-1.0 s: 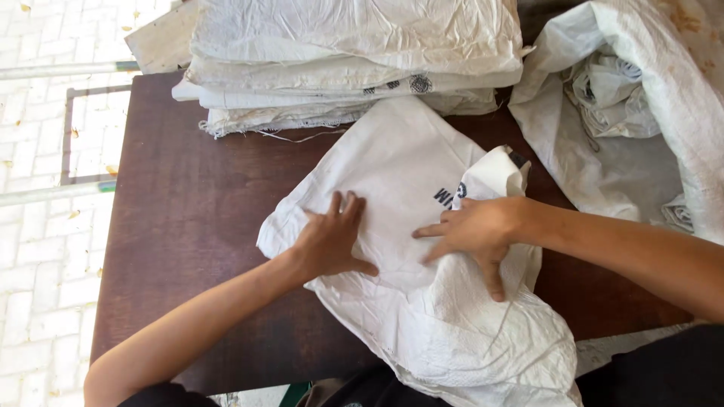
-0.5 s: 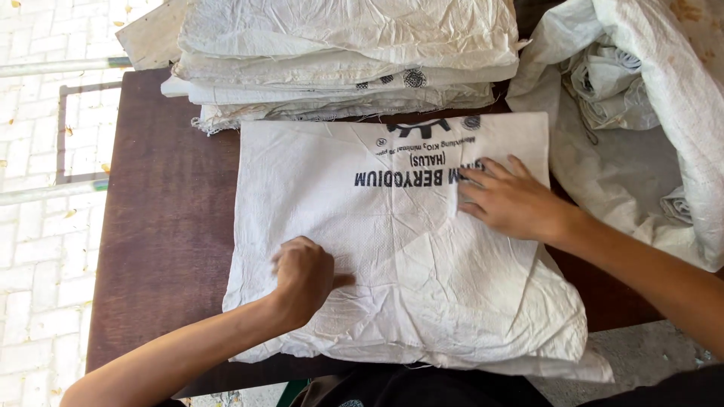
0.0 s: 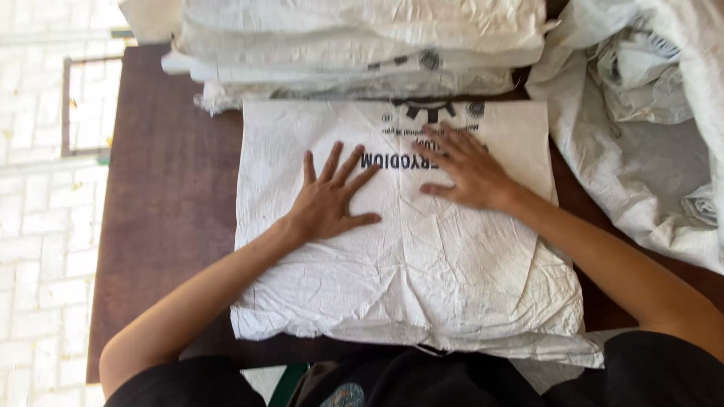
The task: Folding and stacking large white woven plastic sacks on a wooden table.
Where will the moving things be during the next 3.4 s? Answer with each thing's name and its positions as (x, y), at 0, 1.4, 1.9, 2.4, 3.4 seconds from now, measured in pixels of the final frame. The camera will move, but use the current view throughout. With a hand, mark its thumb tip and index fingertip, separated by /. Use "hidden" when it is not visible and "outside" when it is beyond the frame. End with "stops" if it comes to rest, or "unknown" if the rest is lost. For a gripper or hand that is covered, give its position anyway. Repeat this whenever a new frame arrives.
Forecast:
white woven sack with black lettering: (404, 224) (392, 247) (371, 145) outside outside
left hand: (380, 222)/(375, 167) (384, 263)/(386, 212) (388, 168)/(390, 98) (404, 15)/outside (359, 18)/(325, 14)
right hand: (420, 192)/(413, 143) (407, 160)/(412, 133) (416, 27)/outside outside (422, 4)/outside

